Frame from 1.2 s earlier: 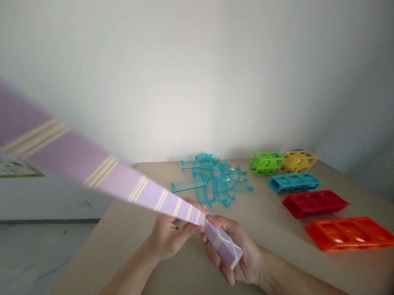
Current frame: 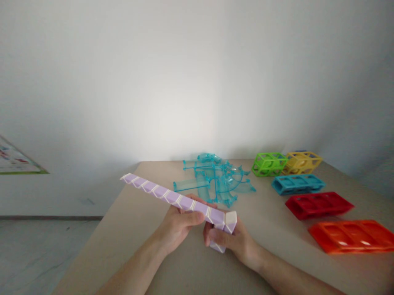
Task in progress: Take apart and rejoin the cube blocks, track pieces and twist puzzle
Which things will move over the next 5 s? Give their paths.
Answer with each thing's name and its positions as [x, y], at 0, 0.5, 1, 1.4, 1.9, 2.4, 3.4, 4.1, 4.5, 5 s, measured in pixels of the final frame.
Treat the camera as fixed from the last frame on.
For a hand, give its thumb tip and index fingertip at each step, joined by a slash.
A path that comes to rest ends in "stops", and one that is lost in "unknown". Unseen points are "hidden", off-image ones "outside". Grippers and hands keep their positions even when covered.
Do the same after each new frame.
purple and white twist puzzle: [194, 206] [201, 200] [209, 200] [212, 196] [202, 205] [198, 208] [195, 220] [199, 216] [202, 210] [203, 218]
left hand: [205, 216]/[204, 206] [169, 181]/[178, 183] [156, 183]/[169, 183] [171, 183]/[178, 186] [185, 201]/[193, 187] [203, 214]/[206, 206] [205, 221]/[196, 231] [202, 220]/[197, 225] [203, 213]/[204, 214] [199, 212]/[209, 216]
right hand: [208, 232]/[209, 243] [221, 225]/[225, 234] [223, 226]/[225, 236] [221, 222]/[227, 239] [215, 231]/[228, 240] [211, 221]/[212, 217] [209, 215]/[212, 222] [206, 211]/[210, 217] [209, 206]/[214, 213] [227, 192]/[227, 194]

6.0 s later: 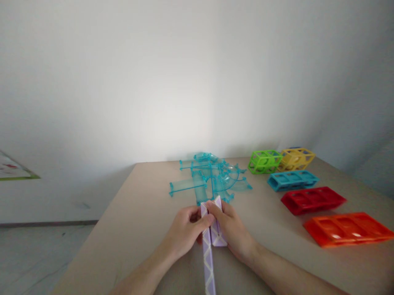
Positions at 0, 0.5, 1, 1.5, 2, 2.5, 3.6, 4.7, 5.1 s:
purple and white twist puzzle: [208, 238] [208, 235] [195, 214] [199, 215] [196, 214] [201, 217] [199, 204] [206, 212] [204, 219]
left hand: [213, 216]/[209, 226] [217, 222]/[213, 226] [196, 199]/[198, 199] [200, 205]/[198, 200] [193, 196]/[194, 197] [200, 203]/[202, 202] [205, 210]/[195, 196] [211, 230]/[208, 201] [209, 218]/[207, 204]
right hand: [206, 201]/[207, 212] [210, 199]/[207, 206] [195, 223]/[196, 237] [203, 214]/[197, 234] [197, 232]/[198, 228] [201, 227]/[204, 229] [209, 202]/[209, 213] [210, 207]/[213, 223] [209, 208]/[210, 216]

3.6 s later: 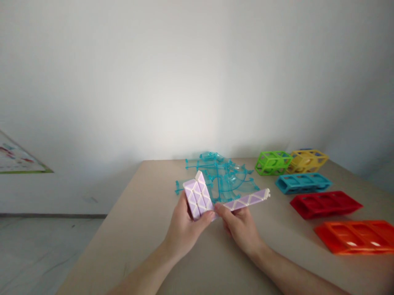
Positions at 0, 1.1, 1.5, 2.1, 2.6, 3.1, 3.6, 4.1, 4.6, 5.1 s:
purple and white twist puzzle: [206, 203] [213, 211] [211, 219] [206, 233] [207, 243] [207, 244] [205, 246] [205, 245] [202, 243] [207, 247]
left hand: [212, 210]/[202, 195] [218, 229]/[215, 200] [216, 218]/[214, 204] [217, 219]/[208, 216] [221, 234]/[213, 218] [222, 229]/[212, 220] [221, 229]/[212, 218] [220, 228]/[211, 217] [215, 216]/[209, 217] [219, 231]/[213, 210]
right hand: [217, 202]/[216, 213] [218, 207]/[219, 223] [217, 208]/[217, 216] [222, 202]/[221, 215] [218, 201]/[224, 221] [218, 204]/[223, 219] [217, 205]/[221, 220] [217, 207]/[222, 221] [219, 209]/[225, 222] [213, 207]/[217, 214]

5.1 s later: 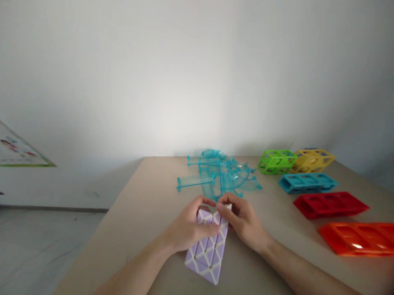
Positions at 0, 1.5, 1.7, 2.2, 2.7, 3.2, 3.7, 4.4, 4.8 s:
purple and white twist puzzle: [208, 244] [204, 211] [204, 204] [210, 204] [220, 218] [222, 234] [209, 233] [198, 234] [160, 200]
left hand: [221, 229]/[215, 208] [205, 194]/[203, 196] [199, 189]/[196, 191] [196, 186]/[196, 192] [213, 203]/[210, 206] [216, 223]/[219, 224] [197, 208]/[202, 216] [189, 250]/[204, 224] [148, 210]/[161, 189]
right hand: [216, 205]/[219, 212] [212, 216]/[209, 210] [217, 203]/[217, 198] [223, 198]/[222, 191] [217, 218]/[211, 205] [211, 233]/[207, 223] [208, 254]/[202, 215] [240, 202]/[230, 203] [243, 190]/[236, 186]

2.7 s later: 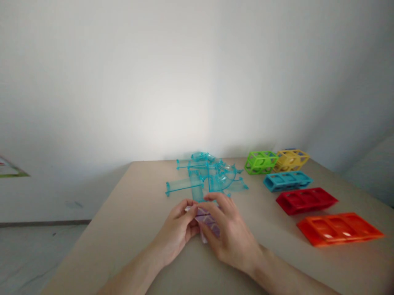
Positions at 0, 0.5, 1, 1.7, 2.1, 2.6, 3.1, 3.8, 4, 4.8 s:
purple and white twist puzzle: [207, 221] [210, 236] [197, 237] [186, 239] [148, 206] [140, 203] stops
straight clear blue track piece: [184, 186] [184, 186] [184, 186] [184, 186] [184, 186] [186, 184] [187, 180] [177, 182] [179, 177] [175, 160]
left hand: [201, 206]/[198, 209] [204, 226]/[208, 226] [186, 212]/[190, 219] [177, 256]/[193, 228] [136, 218]/[150, 195] [179, 194]/[185, 188] [182, 187]/[181, 187] [187, 194]/[181, 179] [185, 190]/[181, 171] [178, 175]/[175, 155]
right hand: [205, 221]/[199, 209] [200, 237]/[195, 227] [196, 259]/[191, 219] [226, 203]/[217, 205] [230, 192]/[223, 187] [220, 197]/[214, 198] [212, 194]/[215, 185] [214, 194]/[212, 191] [214, 195]/[210, 185] [218, 196]/[211, 183]

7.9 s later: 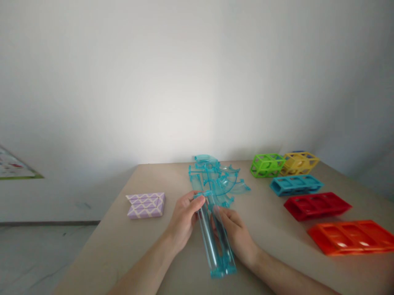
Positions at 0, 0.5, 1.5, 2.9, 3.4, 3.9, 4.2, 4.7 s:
straight clear blue track piece: [209, 234] [199, 218] [188, 205] [210, 202] [244, 166] [228, 169] [232, 169] [235, 178]
straight clear blue track piece: [216, 217] [208, 211] [195, 196] [213, 191] [253, 165] [235, 168] [239, 167] [240, 175]
pile of clear blue track pieces: [217, 179] [217, 179] [217, 179] [217, 179] [217, 179] [205, 179] [200, 180] [200, 180]
left hand: [205, 196]/[208, 201] [184, 184]/[188, 190] [165, 187]/[173, 191] [183, 189]/[187, 179] [217, 223]/[218, 195] [206, 213]/[206, 195] [199, 207]/[196, 192] [199, 208]/[197, 193]

